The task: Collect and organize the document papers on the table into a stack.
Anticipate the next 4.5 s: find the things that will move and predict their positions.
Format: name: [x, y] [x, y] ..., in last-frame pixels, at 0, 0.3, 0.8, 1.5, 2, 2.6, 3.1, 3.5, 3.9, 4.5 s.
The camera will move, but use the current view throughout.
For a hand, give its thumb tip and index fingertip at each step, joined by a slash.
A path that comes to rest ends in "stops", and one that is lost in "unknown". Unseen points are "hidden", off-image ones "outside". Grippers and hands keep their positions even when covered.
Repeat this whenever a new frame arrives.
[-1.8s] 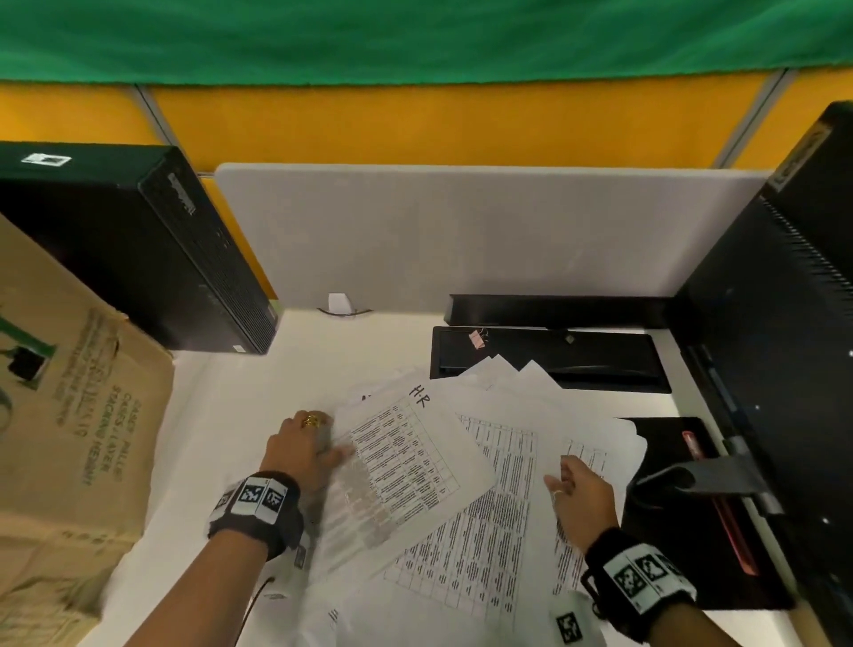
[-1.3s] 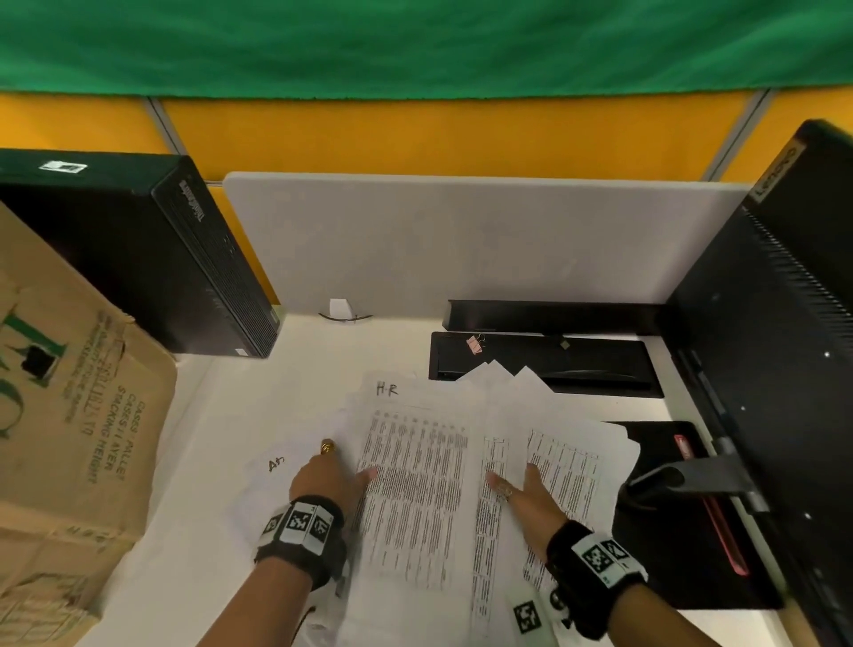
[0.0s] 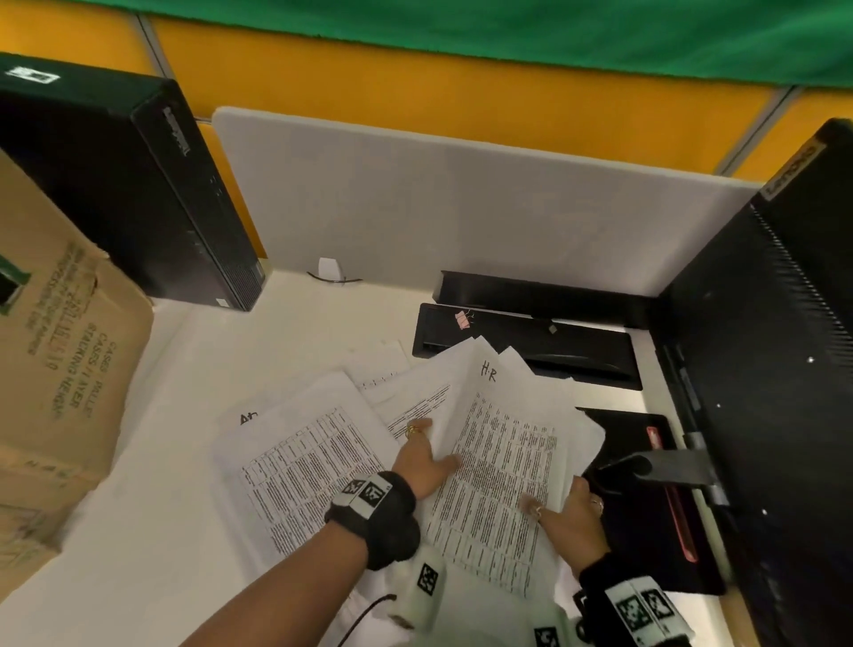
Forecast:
stack of printed white papers: [496, 474] [498, 479] [509, 376] [537, 384] [557, 455] [556, 479] [495, 448] [455, 379] [515, 339] [492, 387]
left hand: [464, 457]/[436, 428] [454, 486]/[442, 475] [432, 380]/[432, 340] [335, 483]/[358, 429] [354, 471]/[350, 455] [439, 437]/[404, 384] [377, 337]/[370, 331] [381, 286]/[374, 266] [415, 295]/[369, 254] [438, 359]/[433, 340]
right hand: [518, 500]/[550, 481] [521, 501]/[551, 488] [572, 410]/[582, 371] [563, 386]/[566, 362] [604, 457]/[603, 434] [606, 494]/[604, 474] [598, 492]/[597, 469] [565, 407]/[559, 391] [596, 367]/[587, 315] [544, 408]/[554, 367]

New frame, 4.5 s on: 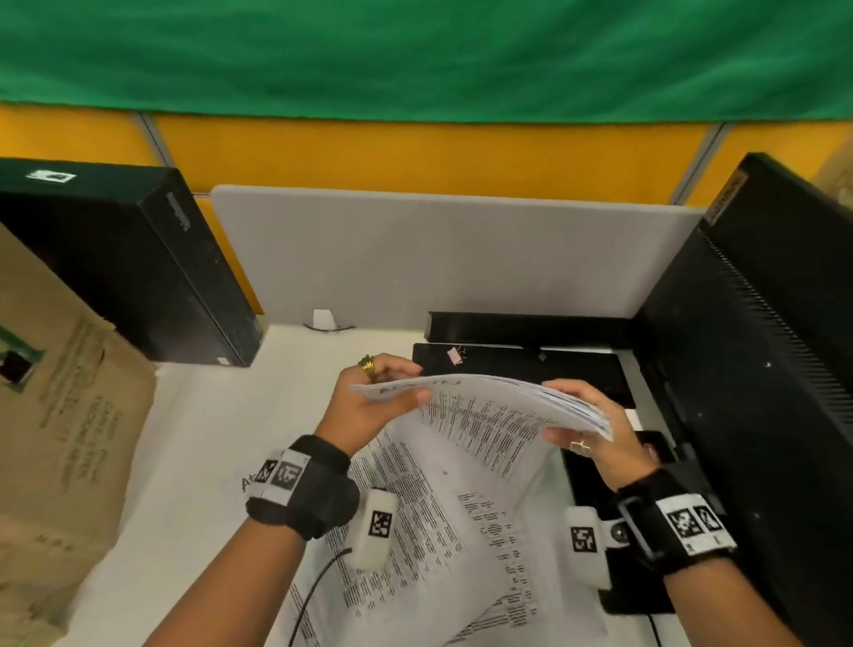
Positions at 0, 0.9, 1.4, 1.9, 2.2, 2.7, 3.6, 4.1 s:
stack of printed white papers: [482, 416] [522, 367] [515, 444] [527, 441] [583, 410] [561, 422] [558, 421] [575, 385]
left hand: [429, 394]/[423, 377] [381, 451]/[342, 398] [330, 525]/[226, 516] [344, 485]/[322, 478] [292, 405]/[283, 395] [396, 506]/[410, 492] [407, 536]/[432, 491] [393, 494]/[392, 459]
right hand: [533, 432]/[538, 392] [553, 388]/[560, 364] [553, 446]/[558, 437] [575, 446]/[579, 434] [636, 427]/[635, 411] [616, 435]/[620, 421] [609, 434]/[615, 419] [614, 408]/[623, 386]

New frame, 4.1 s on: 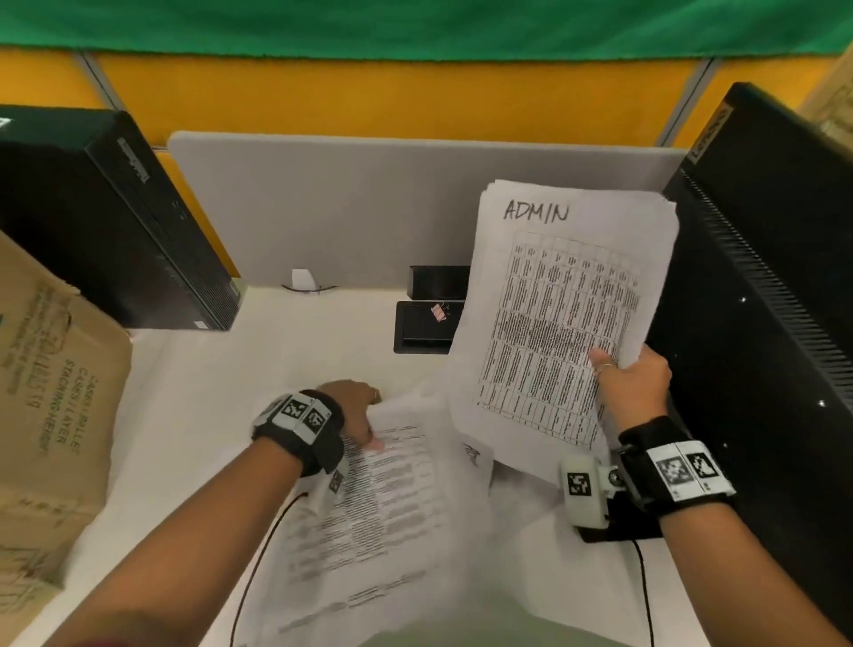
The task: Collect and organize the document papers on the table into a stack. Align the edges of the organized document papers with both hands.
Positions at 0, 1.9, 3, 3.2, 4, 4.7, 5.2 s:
stack of printed white papers: [557, 334] [415, 318] [439, 363] [440, 343] [437, 379] [446, 376] [451, 383]
left hand: [380, 447]/[378, 415] [347, 297]/[334, 274] [389, 359]/[380, 306] [385, 340]/[372, 284] [387, 396]/[378, 362] [396, 410]/[386, 374] [404, 411]/[395, 362]

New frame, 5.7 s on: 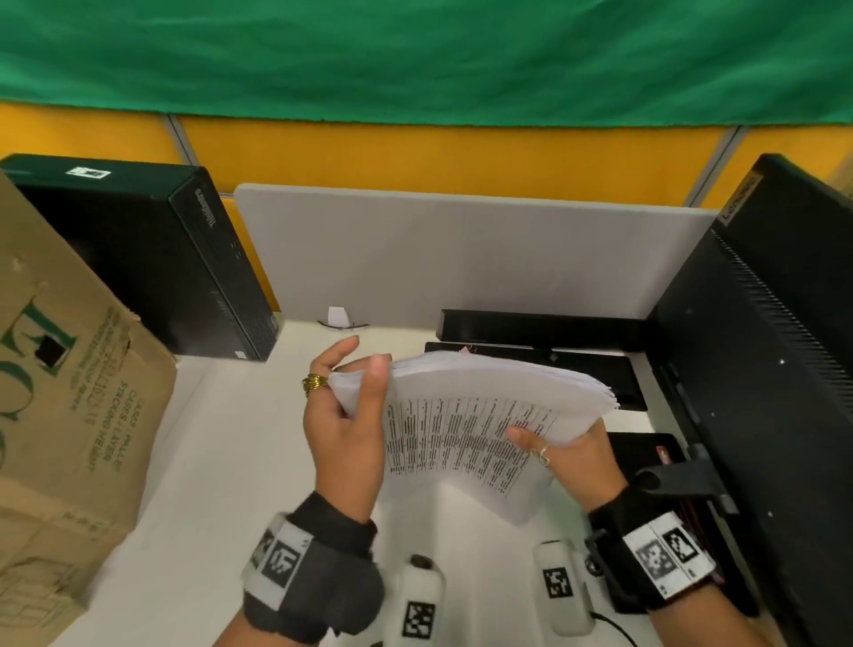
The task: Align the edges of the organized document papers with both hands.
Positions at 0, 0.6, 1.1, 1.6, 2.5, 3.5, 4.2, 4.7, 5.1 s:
stack of printed white papers: [469, 427] [463, 419] [480, 397] [467, 416] [453, 413] [439, 447] [451, 403] [457, 399] [462, 405]
left hand: [383, 365]/[369, 339] [423, 426]/[388, 382] [423, 444]/[410, 407] [423, 465]/[413, 427] [422, 385]/[418, 346] [367, 441]/[343, 414] [386, 444]/[382, 440] [392, 432]/[381, 412] [391, 432]/[375, 416]
right hand: [508, 439]/[521, 404] [514, 416]/[518, 377] [503, 441]/[518, 390] [487, 459]/[501, 420] [526, 420]/[520, 408] [520, 439]/[522, 432] [498, 439]/[521, 429] [507, 435]/[534, 414] [524, 437]/[539, 411]

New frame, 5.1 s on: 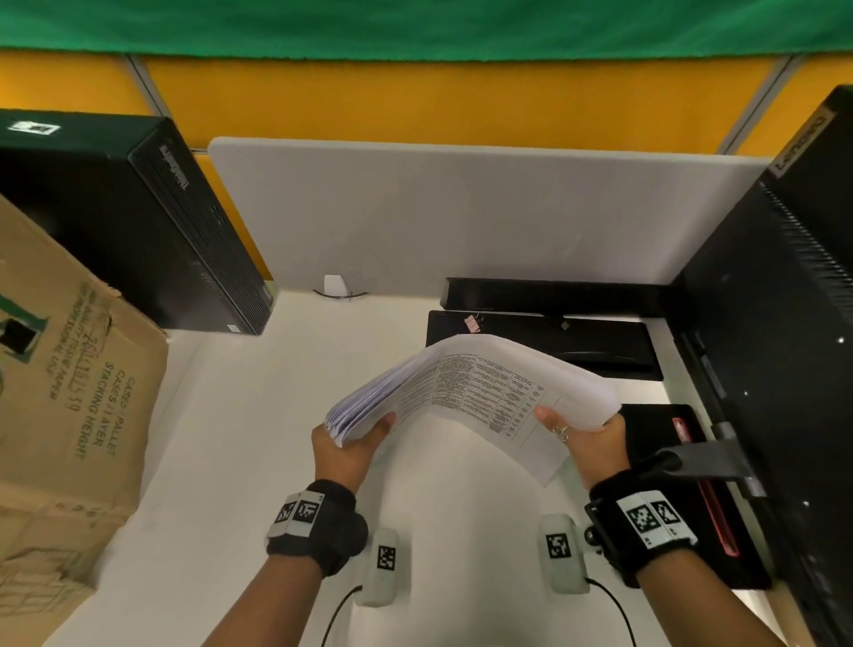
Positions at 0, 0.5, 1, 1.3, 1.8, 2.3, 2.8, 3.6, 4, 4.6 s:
stack of printed white papers: [469, 383] [451, 396] [446, 405] [466, 390] [467, 364] [494, 384] [493, 401] [496, 415] [493, 415] [490, 421]
left hand: [394, 413]/[376, 396] [381, 422]/[362, 387] [372, 420]/[355, 386] [412, 393]/[314, 255] [412, 320]/[405, 302] [468, 373]/[449, 314] [454, 385]/[446, 336] [408, 353]/[343, 302] [387, 375]/[356, 353] [407, 355]/[363, 297]
right hand: [536, 416]/[553, 389] [527, 420]/[537, 387] [529, 424]/[538, 389] [554, 359]/[542, 360] [572, 344]/[580, 322] [550, 379]/[547, 321] [545, 398]/[543, 339] [559, 401]/[555, 345] [563, 408]/[555, 345] [578, 412]/[552, 354]

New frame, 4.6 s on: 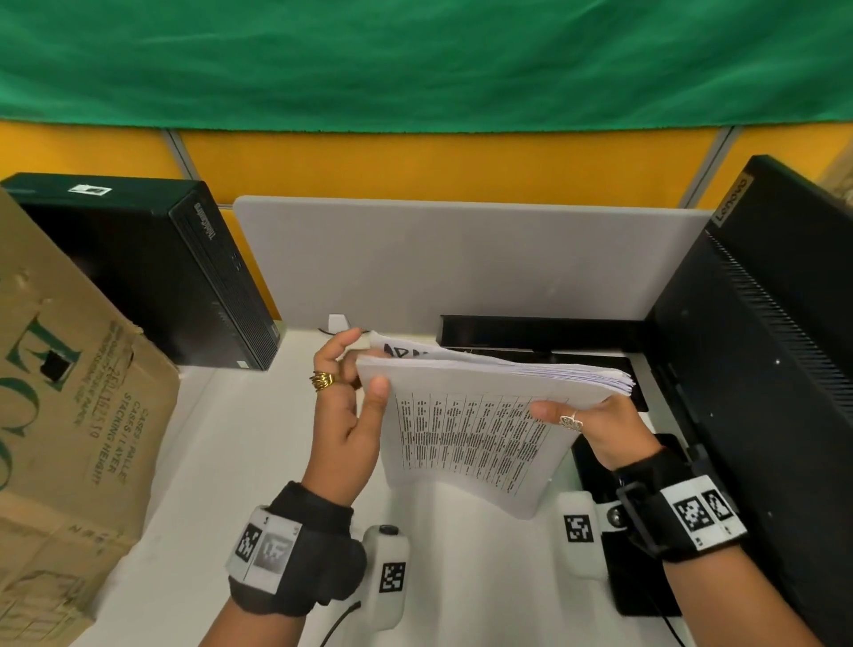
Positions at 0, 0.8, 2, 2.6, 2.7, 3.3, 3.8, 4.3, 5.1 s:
stack of printed white papers: [473, 430] [488, 422] [480, 444] [469, 434] [457, 429] [456, 413] [480, 424] [483, 427] [488, 432]
left hand: [402, 373]/[366, 323] [448, 411]/[439, 381] [437, 440]/[432, 402] [430, 423]/[423, 376] [416, 409]/[410, 359] [420, 388]/[409, 335] [441, 425]/[439, 382] [443, 428]/[442, 391] [448, 432]/[444, 382]
right hand: [548, 420]/[528, 375] [550, 412]/[533, 372] [525, 443]/[515, 402] [543, 429]/[521, 403] [539, 441]/[519, 444] [564, 419]/[544, 342] [529, 429]/[534, 374] [525, 431]/[520, 392] [523, 432]/[523, 395]

